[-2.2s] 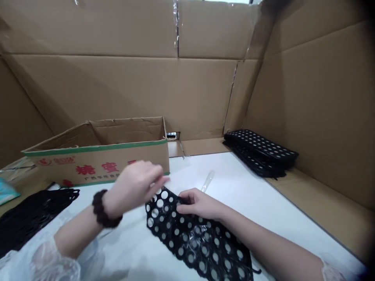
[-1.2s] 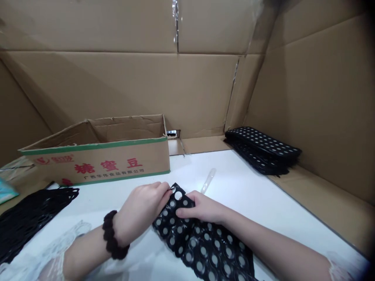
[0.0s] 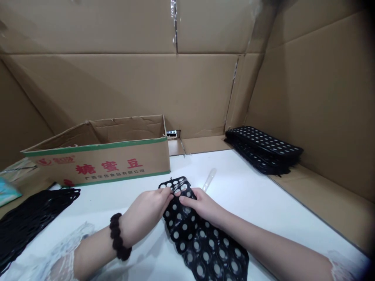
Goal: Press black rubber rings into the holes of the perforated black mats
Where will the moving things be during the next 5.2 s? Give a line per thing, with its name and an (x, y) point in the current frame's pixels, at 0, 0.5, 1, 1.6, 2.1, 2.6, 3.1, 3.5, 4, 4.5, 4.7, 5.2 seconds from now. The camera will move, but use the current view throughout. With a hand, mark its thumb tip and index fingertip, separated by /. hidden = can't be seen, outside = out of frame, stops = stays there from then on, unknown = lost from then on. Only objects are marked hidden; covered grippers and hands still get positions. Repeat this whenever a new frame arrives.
perforated black rubber mat: (200, 237) (200, 237) (197, 236) (195, 234) (191, 232) (191, 233) (193, 237) (192, 235) stops
left hand: (172, 196)/(171, 202) (173, 198)/(180, 196) (122, 150)/(128, 142) (172, 194)/(177, 183) (146, 164)/(148, 160) (137, 135)/(141, 129) (181, 190)/(186, 191) (165, 177)/(168, 174) (178, 194)/(185, 192) (169, 190)/(177, 183) (175, 196)/(183, 188) (156, 173)/(160, 171)
right hand: (179, 197)/(173, 195) (180, 197)/(175, 200) (180, 196)/(176, 197) (185, 188)/(179, 183) (183, 189)/(175, 189) (184, 199)/(179, 191) (179, 200)/(179, 207) (181, 198)/(182, 206) (180, 197)/(177, 202) (183, 192)/(177, 193) (185, 189)/(180, 192) (183, 198)/(188, 197)

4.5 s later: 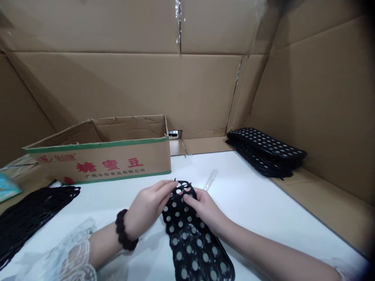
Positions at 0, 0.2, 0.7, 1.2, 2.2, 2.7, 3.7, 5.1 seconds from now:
left hand: (170, 191)/(177, 183) (176, 196)/(184, 189) (157, 173)/(161, 171) (172, 194)/(180, 189) (144, 152)/(151, 146) (180, 198)/(184, 197) (161, 178)/(166, 183) (176, 203)/(183, 195)
right hand: (184, 193)/(177, 194) (186, 190)/(180, 193) (183, 199)/(189, 198) (188, 190)/(192, 191) (181, 206)/(179, 201) (178, 206)/(177, 213) (180, 202)/(176, 206) (178, 207)/(178, 208)

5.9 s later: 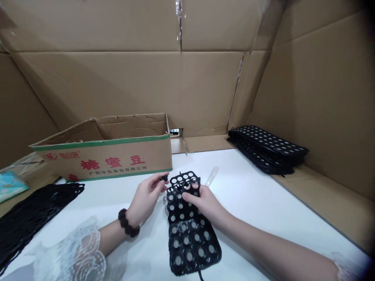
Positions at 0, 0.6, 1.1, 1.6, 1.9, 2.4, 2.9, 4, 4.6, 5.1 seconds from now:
perforated black rubber mat: (191, 225) (190, 226) (183, 219) (183, 224) (181, 222) (180, 222) (182, 226) (188, 224) stops
small black rubber ring: (165, 179) (169, 185) (114, 120) hidden hidden hidden hidden hidden hidden hidden
left hand: (165, 179)/(169, 173) (172, 186)/(177, 184) (123, 123)/(120, 116) (179, 198)/(193, 187) (184, 194)/(191, 189) (175, 185)/(181, 178) (155, 164)/(159, 167) (158, 172)/(163, 171) (174, 194)/(182, 182) (171, 200)/(183, 190)
right hand: (184, 194)/(183, 195) (182, 195)/(180, 196) (184, 192)/(183, 190) (181, 196)/(182, 200) (180, 199)/(182, 209) (181, 198)/(180, 202) (181, 198)/(178, 200) (181, 200)/(184, 200) (185, 192)/(184, 195) (184, 195)/(183, 198)

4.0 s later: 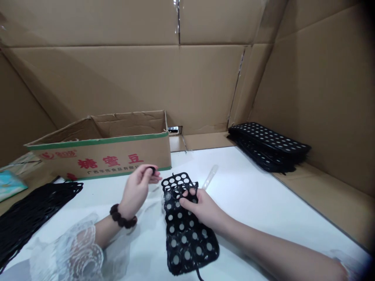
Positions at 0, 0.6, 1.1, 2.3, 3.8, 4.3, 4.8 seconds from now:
left hand: (157, 171)/(162, 171) (173, 193)/(181, 182) (169, 200)/(182, 189) (173, 185)/(179, 193) (171, 202)/(180, 189) (171, 201)/(181, 195) (137, 163)/(143, 161)
right hand: (180, 199)/(183, 200) (184, 191)/(183, 195) (182, 194)/(182, 198) (179, 196)/(179, 200) (180, 198)/(180, 204) (178, 203)/(177, 205) (178, 203)/(179, 205)

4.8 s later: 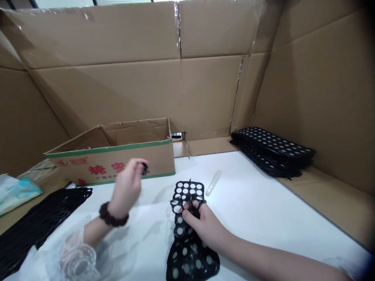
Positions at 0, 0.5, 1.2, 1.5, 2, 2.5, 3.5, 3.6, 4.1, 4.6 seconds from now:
perforated black rubber mat: (189, 234) (191, 222) (183, 222) (182, 220) (185, 224) (187, 224) (184, 229) (183, 229) (179, 227) (172, 219)
small black rubber ring: hidden hidden hidden hidden hidden hidden (114, 139) (111, 132) hidden hidden
left hand: (144, 169)/(149, 167) (152, 155)/(156, 149) (179, 200)/(184, 194) (178, 199)/(184, 193) (173, 189)/(174, 197) (174, 205)/(182, 192) (119, 144)/(122, 136) (116, 137)/(119, 130) (176, 213)/(184, 201) (164, 183)/(168, 184)
right hand: (182, 207)/(183, 210) (191, 190)/(194, 197) (184, 203)/(186, 199) (184, 200)/(183, 198) (181, 209)/(183, 207) (185, 202)/(184, 199) (181, 211)/(182, 202) (181, 214)/(182, 204) (180, 206)/(178, 209) (180, 204)/(177, 211)

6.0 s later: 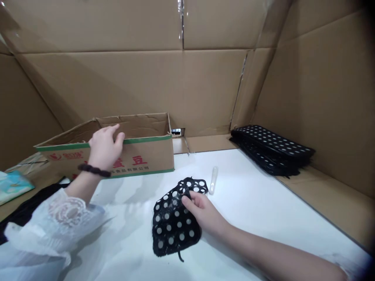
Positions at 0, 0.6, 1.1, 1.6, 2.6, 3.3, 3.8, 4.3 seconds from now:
perforated black rubber mat: (175, 218) (173, 218) (182, 214) (182, 216) (185, 212) (185, 216) (185, 214) (181, 216)
left hand: (123, 134)/(123, 126) (174, 184)/(176, 191) (176, 199)/(181, 187) (163, 177)/(165, 177) (155, 172)/(161, 175) (175, 199)/(181, 201) (174, 203)/(179, 201) (113, 125)/(117, 121)
right hand: (183, 197)/(177, 203) (180, 206)/(171, 206) (184, 200)/(178, 198) (182, 206)/(185, 203) (183, 204)/(186, 205) (185, 198)/(185, 199) (185, 200)/(184, 200) (183, 202)/(183, 199)

